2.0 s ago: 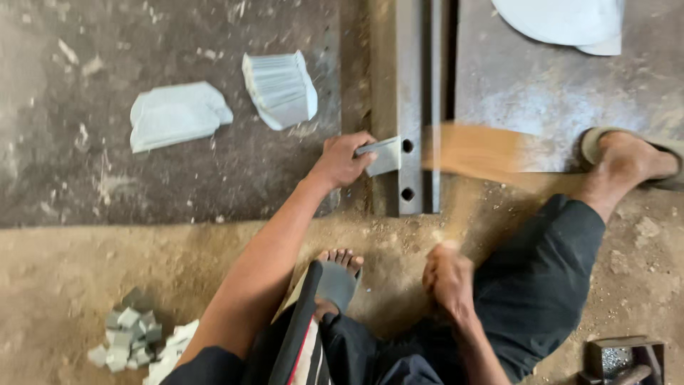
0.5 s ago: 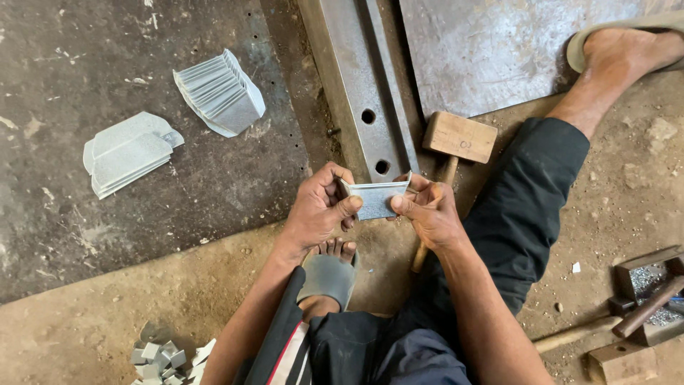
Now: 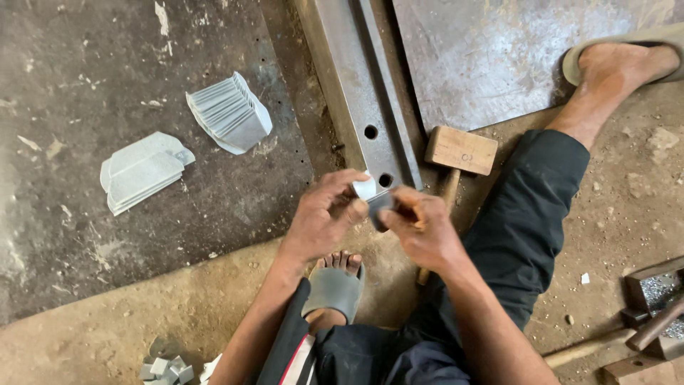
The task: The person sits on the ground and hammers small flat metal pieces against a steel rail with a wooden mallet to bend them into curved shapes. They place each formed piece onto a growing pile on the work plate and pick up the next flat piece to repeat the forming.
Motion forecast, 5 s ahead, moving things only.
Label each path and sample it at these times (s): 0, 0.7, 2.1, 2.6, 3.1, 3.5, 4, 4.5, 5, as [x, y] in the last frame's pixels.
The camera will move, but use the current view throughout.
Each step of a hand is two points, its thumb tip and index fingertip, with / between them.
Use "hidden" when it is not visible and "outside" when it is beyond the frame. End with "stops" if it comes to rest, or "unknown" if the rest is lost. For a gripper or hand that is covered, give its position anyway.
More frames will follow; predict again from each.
wooden mallet: [460, 157] [459, 157] [496, 108] [415, 139] [448, 118] [435, 120] [598, 104] [409, 134] [531, 116]
small bent sheet-metal piece: [372, 199] [354, 143] [353, 141] [352, 144] [352, 146] [352, 146] [351, 147] [355, 145] [353, 151]
left hand: [365, 205]/[363, 179] [346, 152]/[349, 130] [343, 144]/[351, 136] [341, 149]/[352, 141] [341, 148]/[348, 141] [340, 152]/[346, 138] [340, 152]/[346, 138] [343, 151]/[344, 145] [340, 151]/[343, 144]
right hand: [383, 216]/[379, 210] [434, 210]/[446, 208] [471, 215]/[458, 246] [432, 230]/[435, 257] [446, 226]/[439, 247] [438, 228]/[432, 249] [473, 220]/[453, 240] [433, 222]/[424, 247] [445, 216]/[430, 237]

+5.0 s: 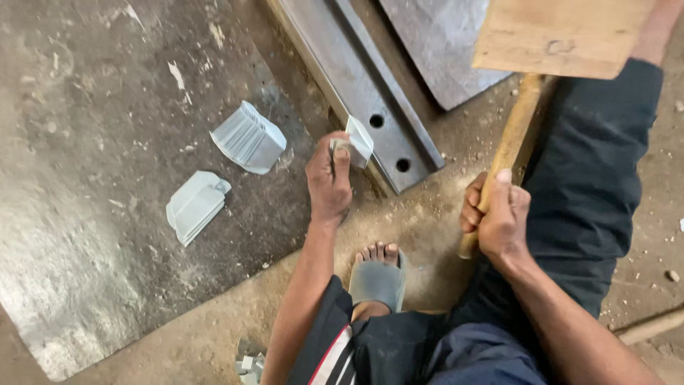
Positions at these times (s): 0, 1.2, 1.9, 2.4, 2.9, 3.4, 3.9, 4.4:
wooden mallet: [550, 45] [487, 71] [472, 97] [472, 97] [481, 90] [445, 92] [522, 53] outside
small bent sheet-metal piece: [356, 142] [355, 142] [405, 190] [386, 172] [353, 121] stops
left hand: [341, 146]/[345, 137] [338, 141]/[349, 138] [403, 204]/[396, 172] [371, 165]/[374, 148] [342, 111]/[336, 97] [340, 109]/[337, 96] [340, 109]/[334, 94] [345, 110]/[340, 96]
right hand: [474, 182]/[464, 207] [484, 151]/[476, 178] [428, 172]/[428, 166] [430, 172]/[433, 160] [481, 165]/[489, 168] [481, 209]/[479, 228] [498, 217]/[492, 231] [539, 242]/[544, 241]

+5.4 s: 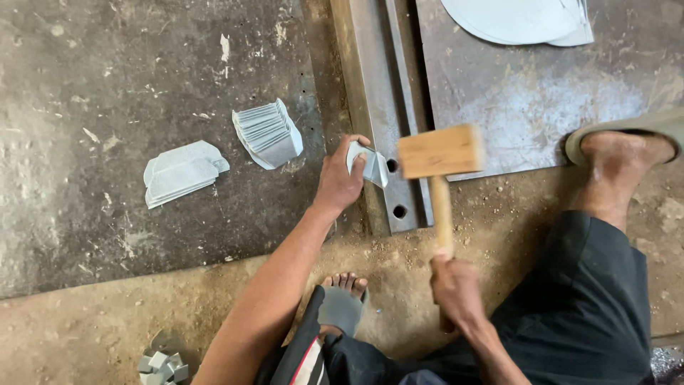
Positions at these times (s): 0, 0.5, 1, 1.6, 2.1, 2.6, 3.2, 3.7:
wooden mallet: [438, 159] [563, 196] [514, 181] [467, 168] [508, 179] [465, 169] stops
small bent sheet-metal piece: [368, 164] [368, 167] [368, 167] [366, 165] [355, 179] [289, 194] [292, 156] [279, 152]
left hand: [362, 154]/[364, 142] [363, 156]/[363, 145] [361, 158]/[362, 145] [361, 157]/[361, 145] [344, 172]/[335, 156] [276, 205]/[259, 211] [290, 172]/[289, 153] [296, 194]/[280, 179]
right hand: [445, 256]/[438, 280] [456, 266]/[444, 276] [458, 280]/[446, 293] [446, 267]/[437, 280] [477, 249]/[461, 268] [457, 227]/[446, 244] [455, 228]/[443, 245] [450, 228]/[437, 245]

